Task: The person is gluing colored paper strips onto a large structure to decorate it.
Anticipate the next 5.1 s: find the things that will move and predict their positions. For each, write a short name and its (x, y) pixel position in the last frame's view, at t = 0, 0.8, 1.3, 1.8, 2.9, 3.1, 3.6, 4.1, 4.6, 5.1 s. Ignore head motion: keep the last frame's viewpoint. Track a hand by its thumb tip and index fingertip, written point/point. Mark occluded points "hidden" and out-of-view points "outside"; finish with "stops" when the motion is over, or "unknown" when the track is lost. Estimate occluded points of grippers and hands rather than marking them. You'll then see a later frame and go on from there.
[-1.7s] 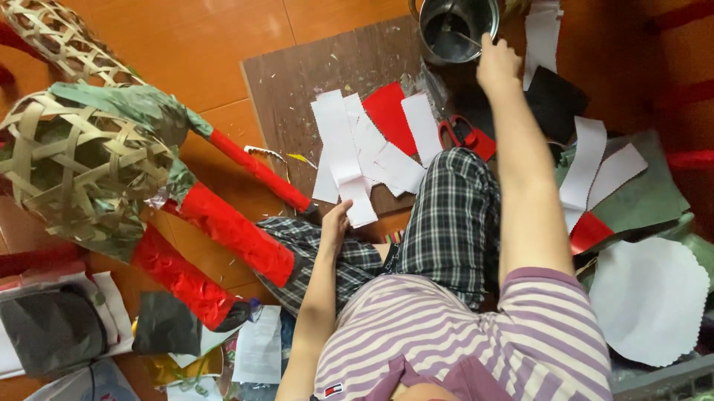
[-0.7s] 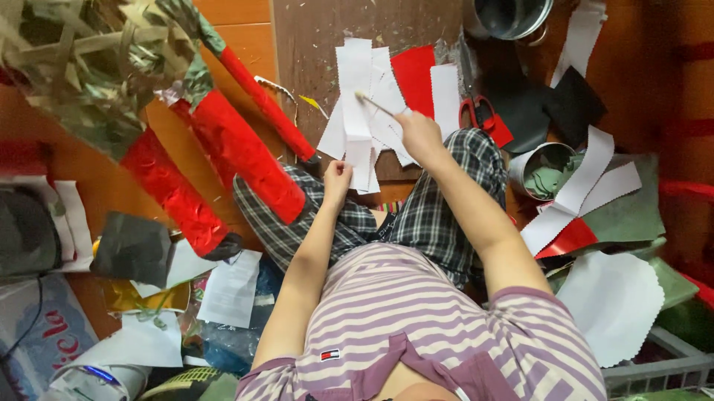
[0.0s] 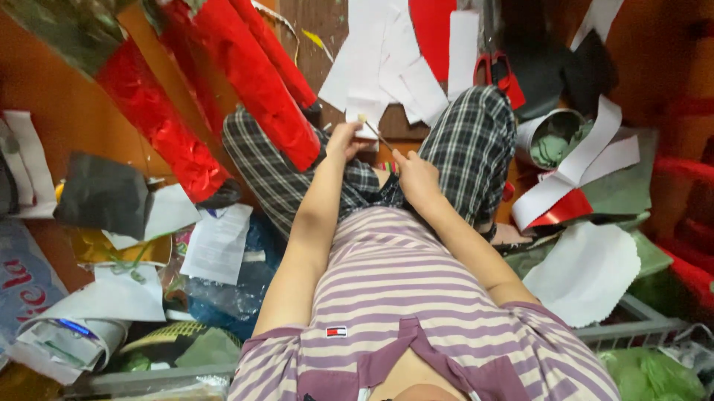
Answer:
glue brush: (377, 134) (390, 164) (417, 75) (403, 24) (478, 32) stops
red and white paper strip: (364, 69) (366, 86) (367, 72) (372, 67) (379, 96) (238, 192) (223, 216) (125, 62) (84, 59) (75, 48)
left hand: (361, 118)/(367, 118) (357, 115)/(375, 115) (363, 131)/(377, 129) (367, 130)/(381, 130) (375, 125)/(374, 87) (163, 193)/(180, 133) (200, 207)/(198, 197) (95, 46)/(100, 44) outside outside/(11, 85)
right hand: (404, 167)/(395, 146) (410, 194)/(406, 185) (419, 116)/(412, 97) (404, 59)/(397, 42) (391, 132)/(389, 119) (325, 223)/(324, 216) (242, 237)/(245, 238) (124, 70)/(135, 84) (135, 1)/(141, 11) outside/(111, 11)

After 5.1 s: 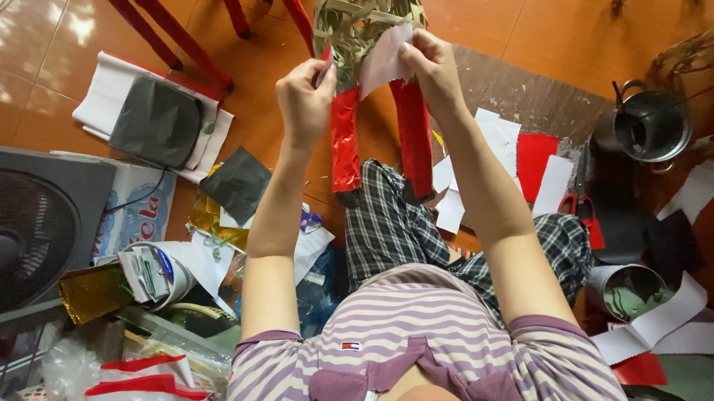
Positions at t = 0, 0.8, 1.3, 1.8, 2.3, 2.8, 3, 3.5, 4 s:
red and white paper strip: (374, 67) (378, 63) (322, 49) (333, 62) (343, 67) (348, 68) (344, 71) (345, 70) (314, 100)
woven bamboo horse frame with red legs: (370, 45) (362, 37) (383, 44) (376, 34) (373, 29) (376, 31) (373, 34) (369, 96) (369, 96)
left hand: (333, 67)/(333, 72) (355, 67)/(354, 70) (344, 64)/(332, 53) (307, 54)/(312, 52) (308, 44)/(310, 44) (318, 50)/(315, 34) (313, 38)/(320, 35) (309, 52)/(312, 33) (344, 178)/(351, 175)
right hand: (403, 49)/(400, 58) (405, 42)/(403, 55) (322, 26)/(329, 37) (358, 81)/(354, 60) (358, 79)/(355, 61) (361, 76)/(360, 60) (360, 80)/(358, 62) (363, 58)/(364, 48) (487, 168)/(493, 160)

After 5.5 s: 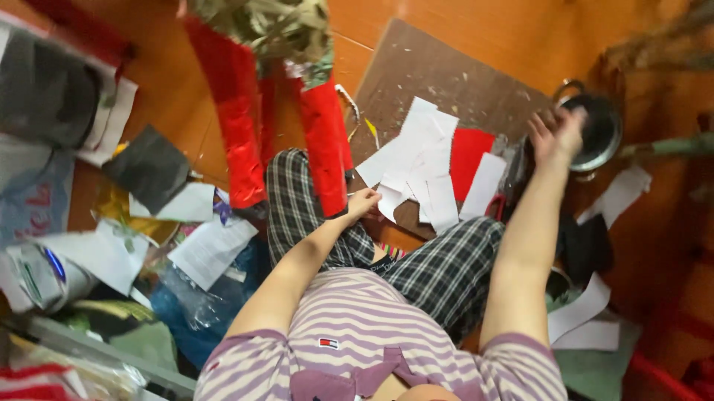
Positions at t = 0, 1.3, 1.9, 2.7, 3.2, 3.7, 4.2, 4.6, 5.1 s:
glue brush: hidden (418, 175) (407, 218) (443, 123) (461, 132) (557, 155) (604, 109) stops
red and white paper strip: (406, 162) (410, 164) (410, 171) (423, 158) (425, 157) (431, 153) (434, 161) (439, 164) (408, 129)
left hand: (383, 193)/(381, 197) (384, 210)/(392, 203) (384, 192)/(394, 196) (389, 193)/(397, 197) (388, 194)/(396, 196) (408, 185)/(411, 183) (429, 161)/(432, 157) (330, 124)/(349, 118) (364, 189)/(350, 136)
right hand: (575, 108)/(557, 102) (424, 215)/(420, 198) (410, 273)/(405, 262) (436, 149)/(434, 137) (451, 158)/(454, 143) (575, 181)/(556, 159) (451, 165)/(451, 159) (462, 162)/(461, 162) (422, 131)/(418, 131)

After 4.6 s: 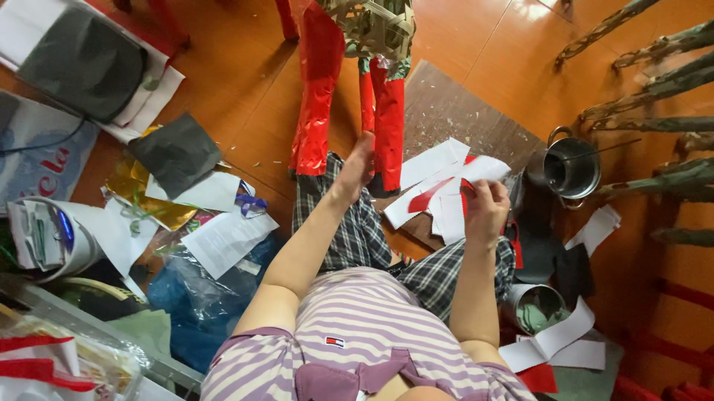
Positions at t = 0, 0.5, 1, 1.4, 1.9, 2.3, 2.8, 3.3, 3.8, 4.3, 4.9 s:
red and white paper strip: (469, 175) (447, 139) (426, 121) (430, 105) (397, 87) (383, 87) (384, 91) (384, 95) (392, 83) (419, 69) (424, 73)
woven bamboo horse frame with red legs: (363, 33) (363, 33) (363, 33) (363, 33) (363, 33) (363, 33) (363, 33) (363, 33) (363, 33) (363, 33) (405, 24)
left hand: (361, 134)/(376, 133) (392, 195)/(382, 146) (370, 113)/(389, 107) (351, 105)/(366, 115) (380, 93)/(398, 104) (385, 117)/(389, 128) (361, 95)/(382, 86) (358, 95)/(377, 85) (376, 87)/(381, 95) (415, 106)/(419, 59) (422, 110)/(413, 56)
right hand: (483, 180)/(481, 181) (450, 148)/(445, 148) (440, 140)/(440, 145) (473, 125)/(463, 114) (419, 98)/(420, 104) (389, 87)/(395, 90) (377, 133)/(375, 96) (375, 123)/(402, 117) (436, 83)/(425, 74) (428, 74)/(425, 81) (432, 71)/(407, 56)

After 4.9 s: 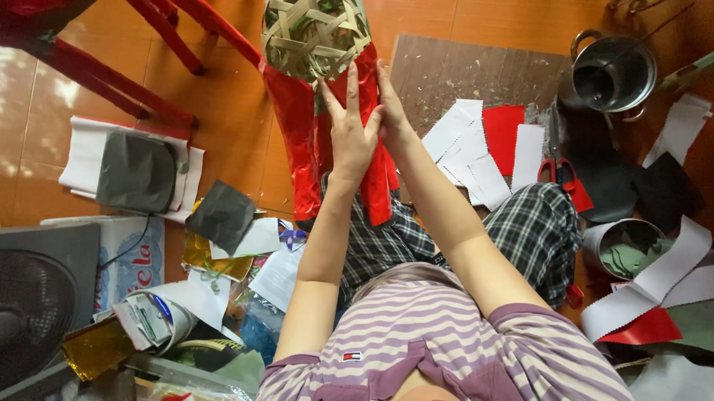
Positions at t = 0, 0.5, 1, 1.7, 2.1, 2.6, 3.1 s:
glue brush: (650, 36) (650, 36) (650, 36) hidden hidden hidden (629, 114)
red and white paper strip: (359, 80) (361, 80) (357, 88) (379, 86) stops
woven bamboo horse frame with red legs: (318, 47) (316, 47) (316, 49) (355, 63) stops
left hand: (385, 107)/(349, 65) (379, 109)/(344, 68) (377, 112)/(341, 67) (353, 161)/(347, 141) (416, 213)/(420, 212) (416, 168)/(429, 174) (421, 166)/(417, 167)
right hand: (384, 62)/(356, 58) (380, 80)/(373, 66) (362, 60)/(364, 58) (435, 150)/(435, 150) (412, 178)/(422, 162) (436, 193)/(437, 172) (643, 127)/(647, 125)

